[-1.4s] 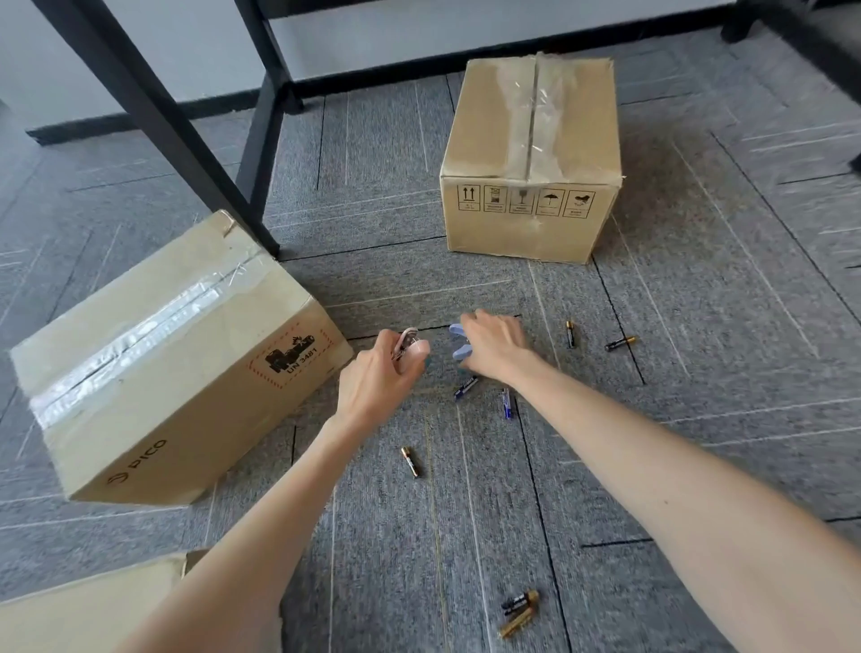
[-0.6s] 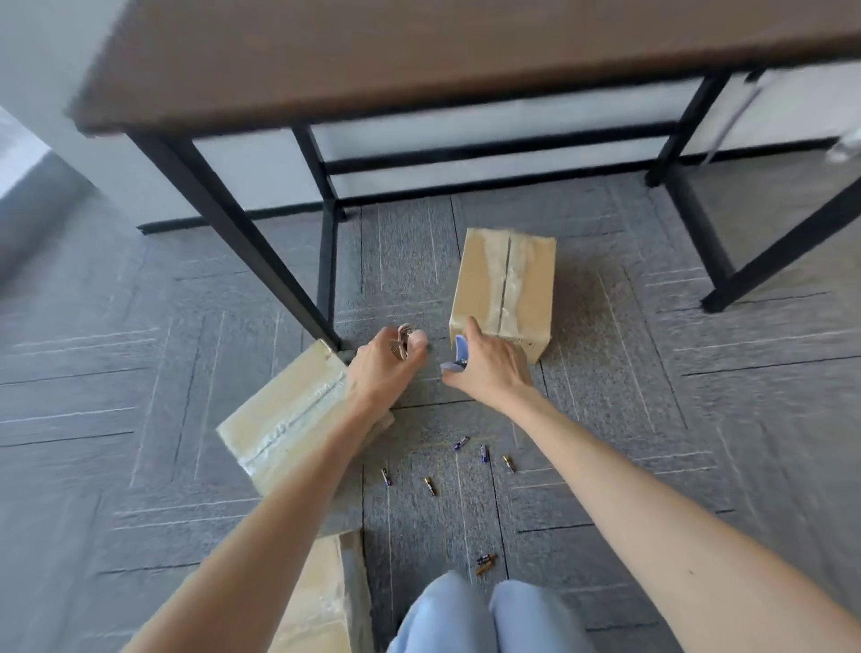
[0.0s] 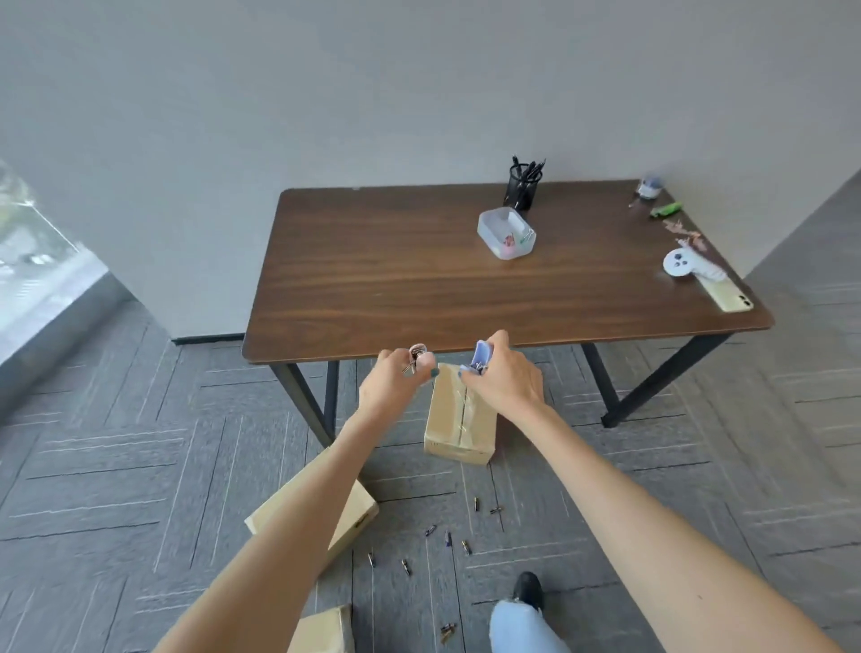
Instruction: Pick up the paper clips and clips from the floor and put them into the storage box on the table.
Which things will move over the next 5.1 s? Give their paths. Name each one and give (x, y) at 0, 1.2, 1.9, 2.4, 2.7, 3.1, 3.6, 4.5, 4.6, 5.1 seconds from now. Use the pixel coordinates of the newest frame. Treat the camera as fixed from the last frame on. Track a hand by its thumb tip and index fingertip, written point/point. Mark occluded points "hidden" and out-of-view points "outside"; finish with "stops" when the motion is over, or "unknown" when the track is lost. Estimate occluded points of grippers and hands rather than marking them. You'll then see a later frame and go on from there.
pink clip with metal ring: (421, 357) (487, 212) (483, 226) stops
blue plastic clip: (480, 355) (525, 201) (507, 217) stops
left hand: (431, 358)/(416, 365) (503, 205)/(486, 199) (497, 219)/(481, 210) (489, 223)/(490, 210) (495, 216)/(484, 212) (518, 223)/(512, 216) (532, 237)/(526, 226) (531, 237)/(527, 219) (529, 233)/(529, 218) (505, 257)/(503, 258)
right hand: (466, 365)/(490, 352) (523, 201)/(532, 192) (512, 217)/(512, 207) (529, 239)/(516, 227) (528, 238)/(515, 225) (535, 228)/(529, 220) (542, 231)/(537, 226) (545, 231)/(541, 229) (545, 231)/(542, 227) (530, 256)/(523, 252)

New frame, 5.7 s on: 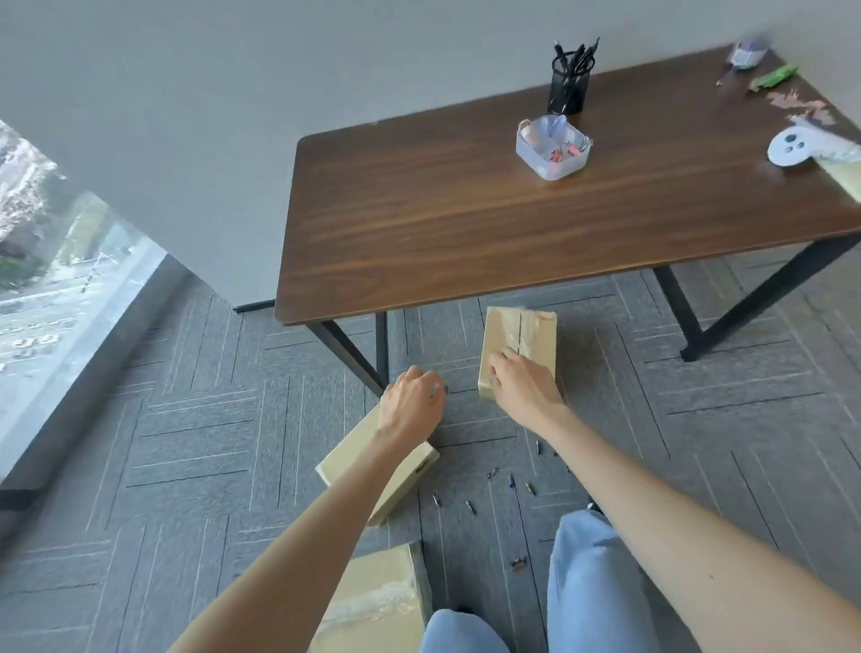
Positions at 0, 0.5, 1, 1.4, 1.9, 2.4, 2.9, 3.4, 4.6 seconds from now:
black and gold battery: (437, 499) (439, 500) (439, 500) (440, 500) (469, 483) hidden hidden hidden hidden
purple battery: (492, 473) (492, 473) (492, 473) (492, 473) (492, 473) (494, 468) (496, 472) (510, 497) hidden
purple battery: (511, 481) (511, 481) (511, 481) (511, 481) (511, 476) (511, 472) (537, 470) (530, 494) (543, 491)
bunch of black and gold batteries: (518, 563) (518, 563) (518, 563) (518, 563) (518, 563) (518, 563) (518, 563) (518, 563) (525, 523)
left hand: (437, 382)/(442, 383) (447, 480)/(452, 477) (439, 494)/(441, 492) (438, 498)/(426, 491) (469, 477)/(468, 480) (494, 468)/(487, 461) (497, 477)/(496, 480) (512, 502)/(510, 503) (526, 524)/(521, 515)
right hand: (498, 371)/(498, 374) (497, 482)/(500, 485) (475, 496)/(479, 492) (463, 502)/(466, 489) (506, 472)/(508, 472) (510, 472)/(515, 471) (535, 471)/(536, 472) (527, 496)/(536, 484) (541, 491)/(541, 492)

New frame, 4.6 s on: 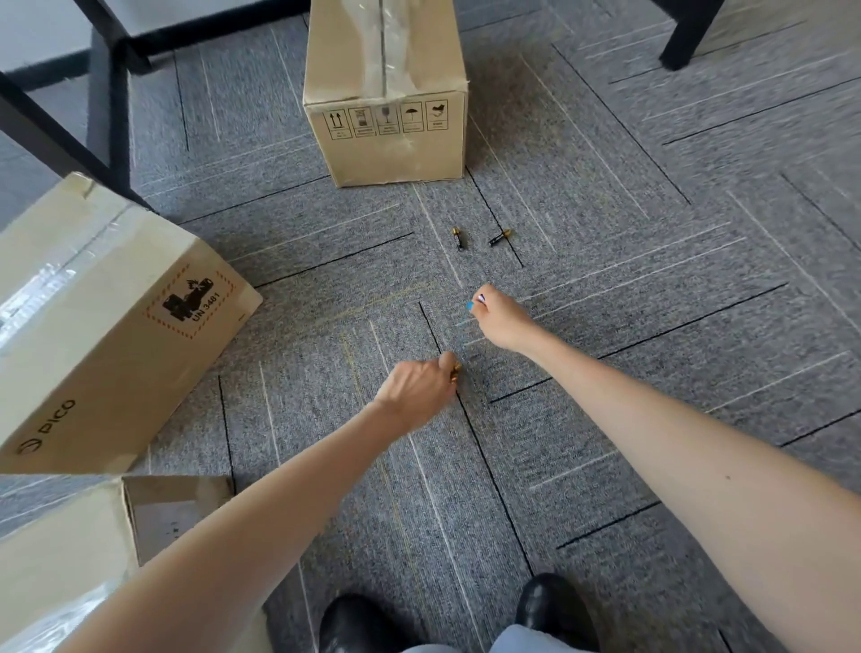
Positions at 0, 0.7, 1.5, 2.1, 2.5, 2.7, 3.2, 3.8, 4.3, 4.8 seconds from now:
bunch of black and gold batteries: (455, 374) (426, 272) (434, 267) (415, 250) (382, 242) (341, 194) hidden hidden hidden hidden
black and gold battery: (459, 237) (459, 237) (459, 237) (459, 237) (438, 238) (411, 192) hidden hidden hidden hidden
left hand: (455, 372)/(444, 363) (431, 273)/(437, 276) (439, 269)/(445, 272) (421, 251)/(431, 255) (389, 242)/(400, 248) (353, 191)/(366, 199) unknown
right hand: (475, 300)/(477, 307) (521, 254)/(509, 223) (534, 251)/(554, 235) (469, 234)/(474, 227) (441, 242)/(450, 230) (406, 192)/(418, 203) unknown

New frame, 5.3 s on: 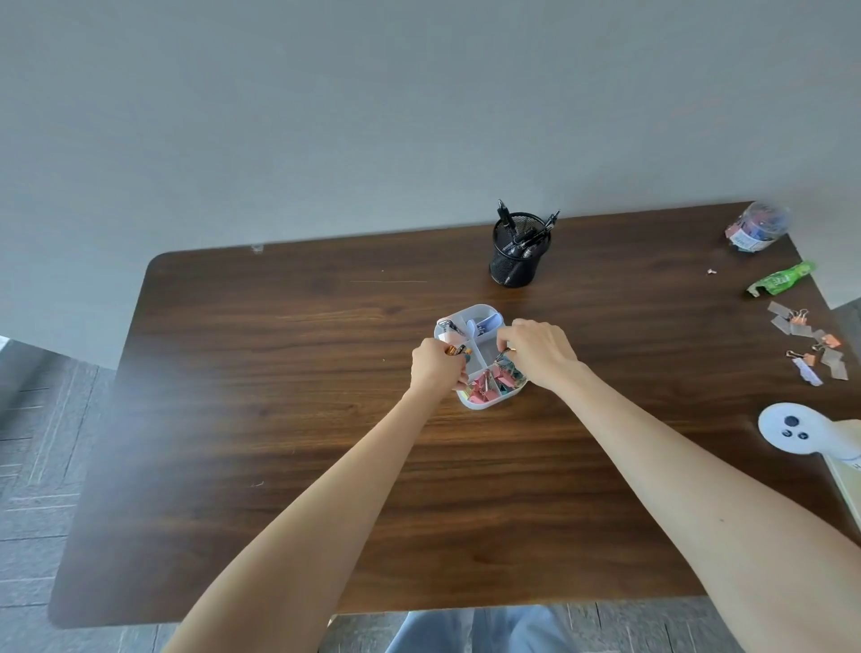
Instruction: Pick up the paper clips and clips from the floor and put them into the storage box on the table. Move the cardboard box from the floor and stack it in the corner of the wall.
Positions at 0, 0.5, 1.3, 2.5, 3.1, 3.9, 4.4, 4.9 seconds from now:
pink clip with metal ring: (451, 334) (451, 334) (451, 334) (394, 340) (409, 316) (409, 276) stops
blue plastic clip: (484, 324) (484, 324) (484, 324) (405, 308) (411, 283) (410, 246) stops
clear plastic compartment storage box: (482, 357) (482, 357) (481, 356) (425, 333) (436, 306) (434, 266) stops
bunch of black and gold batteries: (456, 350) (465, 353) (462, 359) (419, 345) (431, 312) (427, 269) (410, 298) hidden
left hand: (455, 361)/(459, 369) (463, 362)/(455, 356) (445, 365)/(447, 343) (411, 369)/(376, 340) (429, 332)/(389, 294) (406, 299)/(381, 271) (341, 443)/(339, 425) outside
right hand: (510, 349)/(502, 340) (504, 347)/(494, 332) (516, 341)/(511, 330) (460, 358)/(476, 301) (462, 332)/(478, 278) (460, 303)/(478, 258) (400, 437)/(399, 415) outside

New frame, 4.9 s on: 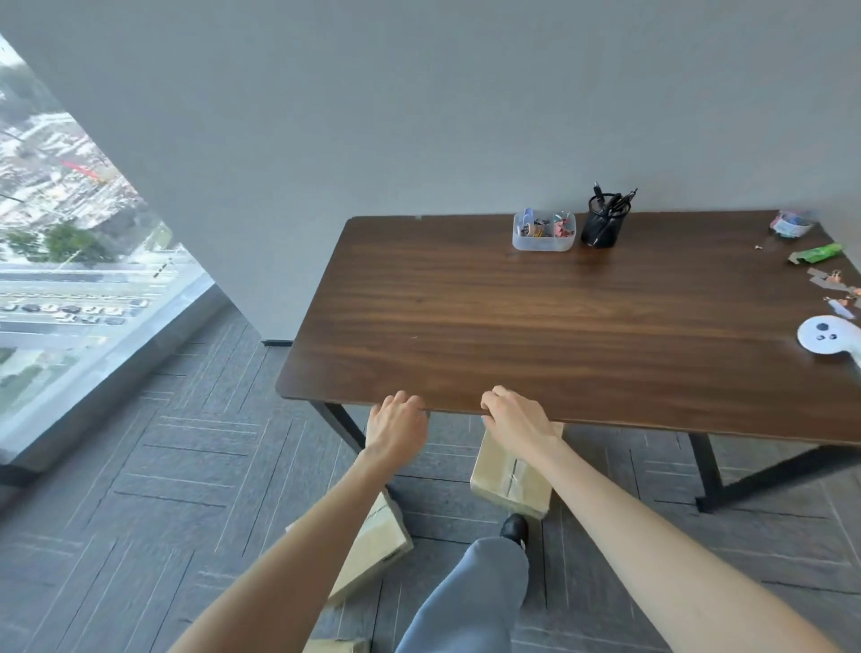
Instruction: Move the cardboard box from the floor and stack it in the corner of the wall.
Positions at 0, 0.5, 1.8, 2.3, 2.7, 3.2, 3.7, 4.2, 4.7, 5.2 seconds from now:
taped cardboard box: (336, 646) (336, 646) (336, 646) outside (321, 651) (242, 642) (128, 607) (105, 467) (146, 390) (266, 389)
left hand: (422, 408)/(421, 403) (314, 597)/(315, 582) outside outside outside outside outside outside (11, 392)/outside (210, 385)/(195, 364)
right hand: (483, 409)/(487, 405) (370, 586)/(383, 581) outside outside outside outside outside/(101, 635) outside/(78, 446) (88, 380)/(145, 350) (255, 384)/(290, 369)

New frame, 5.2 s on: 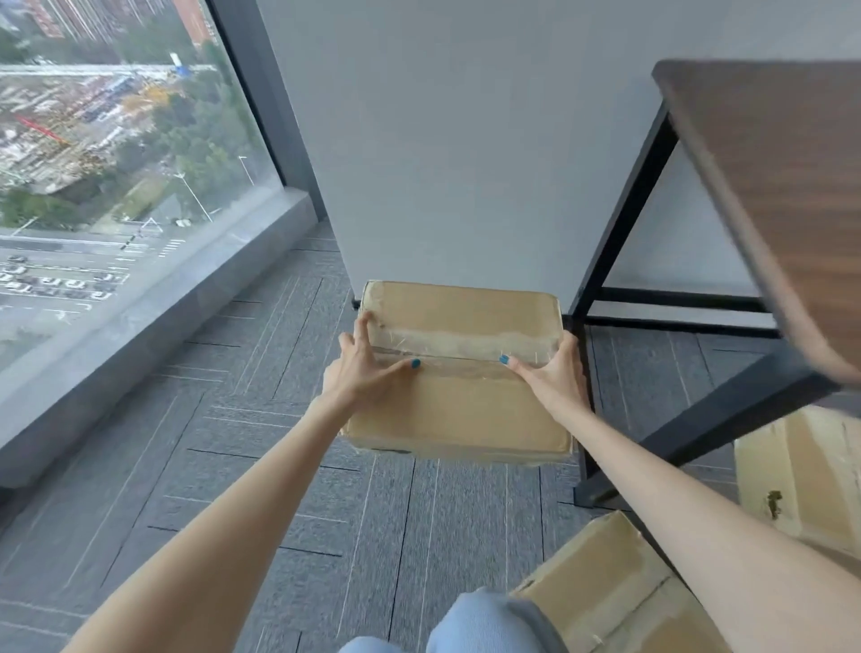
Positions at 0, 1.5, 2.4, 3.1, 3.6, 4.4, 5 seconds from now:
taped cardboard box: (460, 369) (477, 407) (486, 335) (494, 327) stops
left hand: (417, 357)/(370, 315) (445, 442)/(457, 398) (465, 358)/(472, 325) (460, 358)/(458, 347) (441, 393)/(442, 391) unknown
right hand: (502, 358)/(555, 330) (498, 448)/(497, 404) (510, 359)/(508, 326) (503, 360)/(506, 356) (513, 383)/(515, 393) unknown

